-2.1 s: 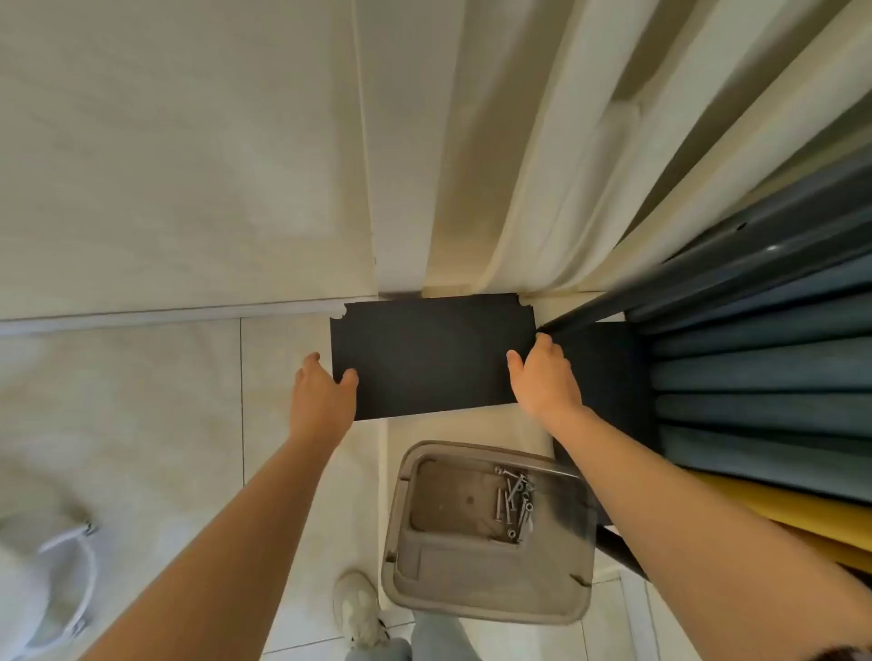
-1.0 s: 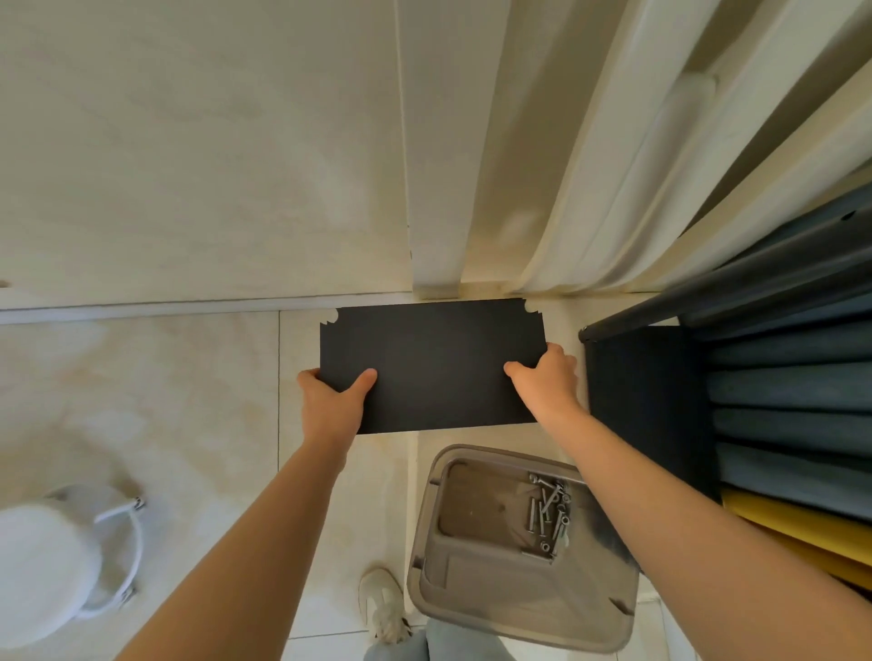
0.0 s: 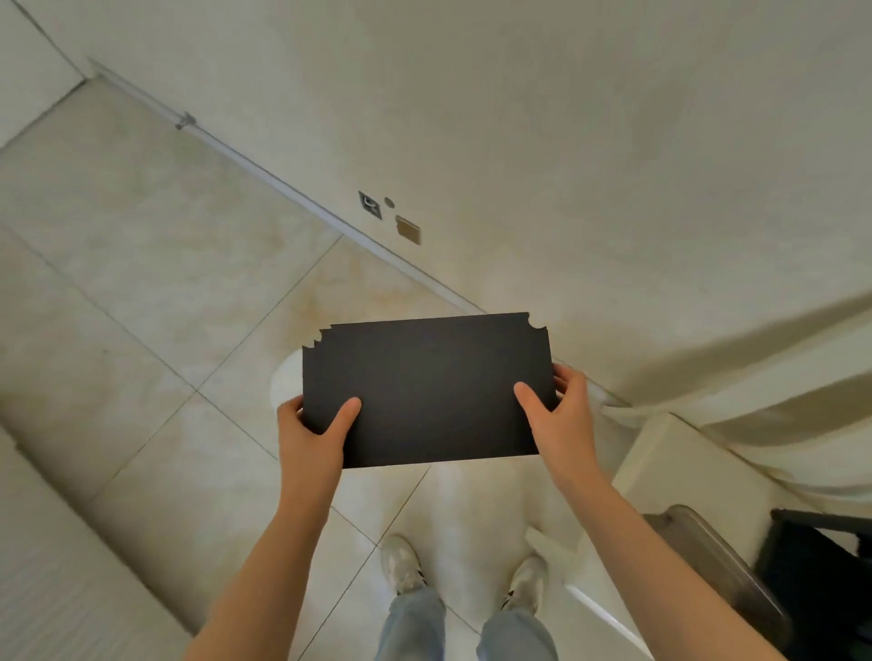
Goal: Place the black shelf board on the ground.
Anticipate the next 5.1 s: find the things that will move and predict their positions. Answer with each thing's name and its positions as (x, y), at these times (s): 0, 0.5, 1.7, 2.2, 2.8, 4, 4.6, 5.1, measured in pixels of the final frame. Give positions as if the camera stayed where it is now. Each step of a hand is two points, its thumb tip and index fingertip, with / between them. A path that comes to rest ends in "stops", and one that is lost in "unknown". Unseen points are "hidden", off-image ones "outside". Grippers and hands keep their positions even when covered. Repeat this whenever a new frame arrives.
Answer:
stack of black shelf boards: (428, 390) (157, 416) outside outside (59, 332) (141, 364) (130, 367) (117, 366)
left hand: (352, 397)/(312, 391) (68, 467)/(32, 482) outside outside (9, 359)/(4, 358) (103, 366)/(103, 358) (87, 376)/(84, 368) (61, 370)/(63, 362)
right hand: (520, 382)/(545, 362) (253, 359)/(281, 327) outside outside (99, 314)/(117, 312) (170, 371)/(188, 366) (158, 374)/(175, 369) (138, 344)/(153, 338)

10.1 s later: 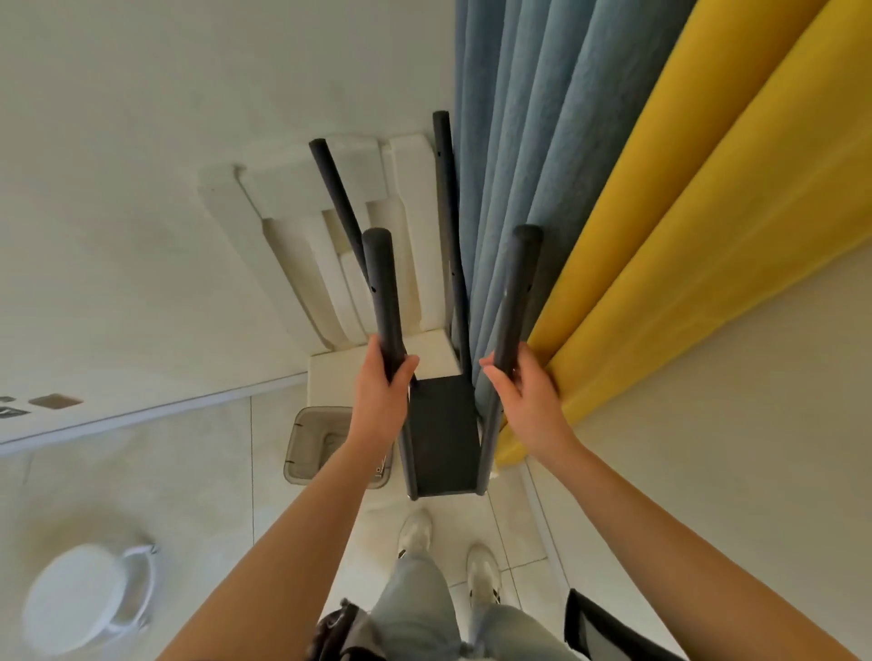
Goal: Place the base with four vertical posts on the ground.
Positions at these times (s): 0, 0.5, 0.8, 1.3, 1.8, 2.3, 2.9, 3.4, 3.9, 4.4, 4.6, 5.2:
black base with four posts: (444, 433) (462, 457) (468, 509) (410, 578) outside outside outside outside outside outside outside outside
left hand: (414, 356)/(405, 346) (396, 346)/(387, 339) (345, 374)/(326, 385) outside outside unknown
right hand: (483, 363)/(489, 349) (506, 335)/(501, 319) (483, 353)/(471, 323) (184, 524)/(205, 474) outside outside outside outside outside outside outside outside

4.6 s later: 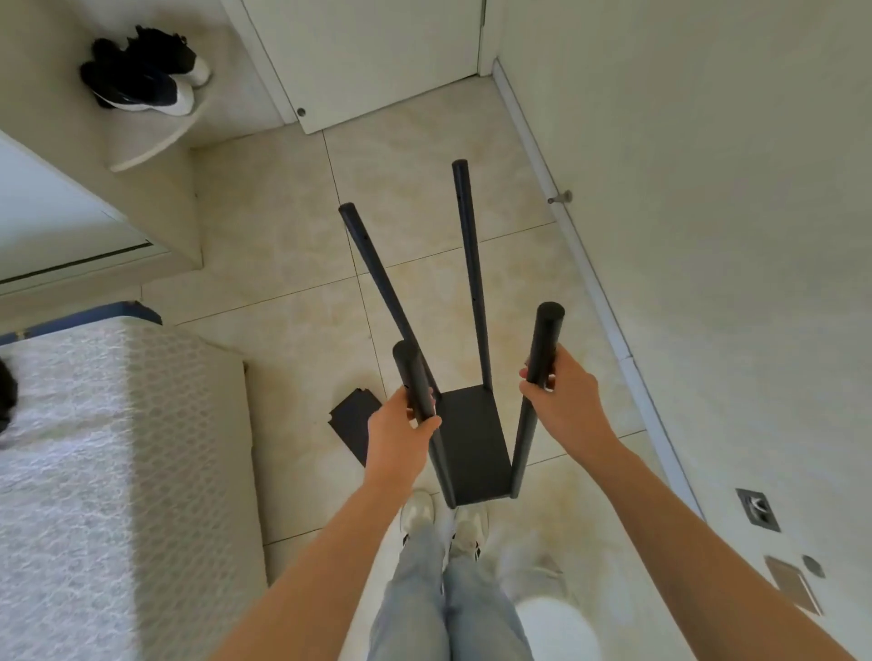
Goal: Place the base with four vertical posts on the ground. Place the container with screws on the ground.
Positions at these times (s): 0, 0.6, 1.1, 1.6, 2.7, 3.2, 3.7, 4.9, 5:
black base with four posts: (473, 443) (461, 405) (460, 394) stops
left hand: (432, 414)/(427, 394) (444, 387)/(440, 376) (458, 398)/(461, 387) (468, 438)/(471, 417) (455, 456)/(456, 438) (458, 529)/(462, 514) outside outside outside
right hand: (521, 379)/(529, 360) (510, 365)/(508, 350) (518, 381)/(511, 363) (530, 407)/(526, 392) (552, 452)/(551, 439) (554, 565)/(555, 541) outside unknown

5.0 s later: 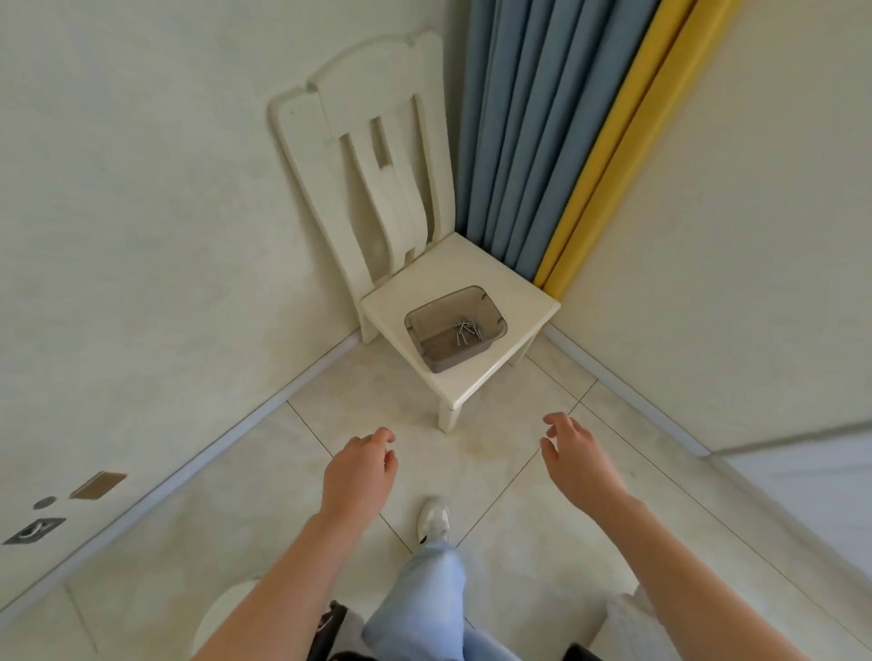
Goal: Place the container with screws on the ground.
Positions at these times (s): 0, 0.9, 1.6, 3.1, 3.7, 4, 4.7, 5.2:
translucent plastic container with screws: (455, 327) (455, 327) (456, 327) (378, 360) (189, 470) (73, 504) outside outside
left hand: (386, 446)/(390, 432) (426, 331)/(420, 332) (419, 348)/(406, 348) (353, 426)/(325, 429) (150, 566)/(116, 579) (31, 608)/outside outside outside
right hand: (547, 437)/(547, 419) (521, 294)/(516, 290) (490, 306)/(496, 305) (384, 301)/(370, 296) (207, 388)/(190, 387) (94, 413)/(81, 417) outside outside

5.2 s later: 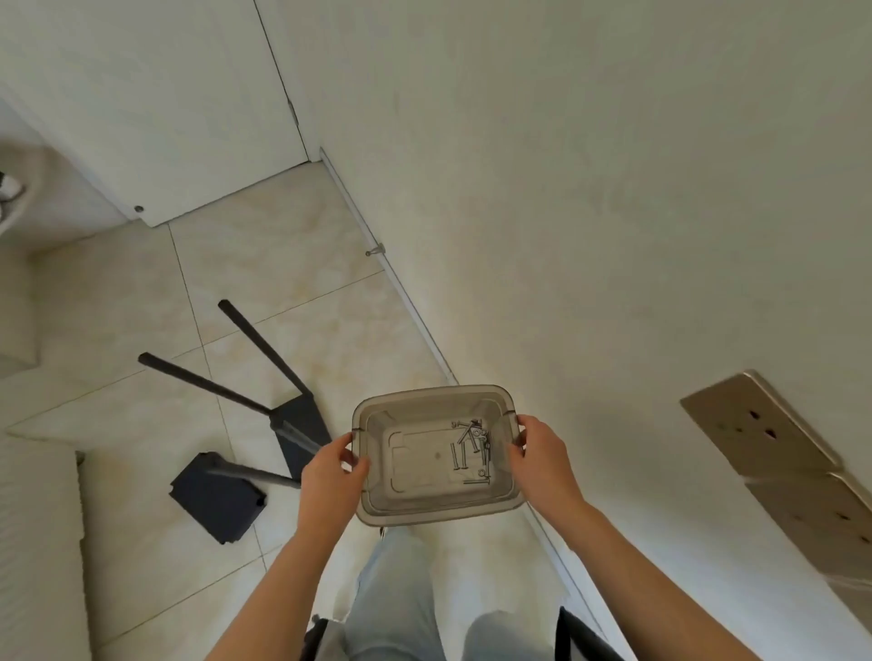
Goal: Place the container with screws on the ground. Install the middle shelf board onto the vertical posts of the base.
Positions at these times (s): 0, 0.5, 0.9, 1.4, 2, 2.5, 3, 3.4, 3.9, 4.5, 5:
translucent plastic container with screws: (437, 454) (413, 392) (409, 388) (398, 414) (395, 423) (398, 424) (399, 423) (390, 415) (385, 418) (372, 450) (372, 450)
left hand: (364, 456)/(356, 433) (356, 398)/(347, 385) (367, 397)/(358, 388) (369, 422)/(365, 421) (373, 438)/(369, 441) (369, 417)/(363, 411) (372, 435)/(376, 429) (364, 431)/(368, 423) (355, 451)/(351, 444) (271, 497)/(266, 489) (259, 472)/(248, 460)
right hand: (511, 440)/(506, 426) (472, 380)/(474, 365) (457, 377)/(460, 361) (433, 404)/(434, 390) (422, 401)/(420, 387) (421, 423)/(430, 423) (421, 415)/(426, 411) (412, 404)/(414, 400) (405, 415)/(413, 402) (325, 446)/(318, 428) (302, 451)/(302, 429)

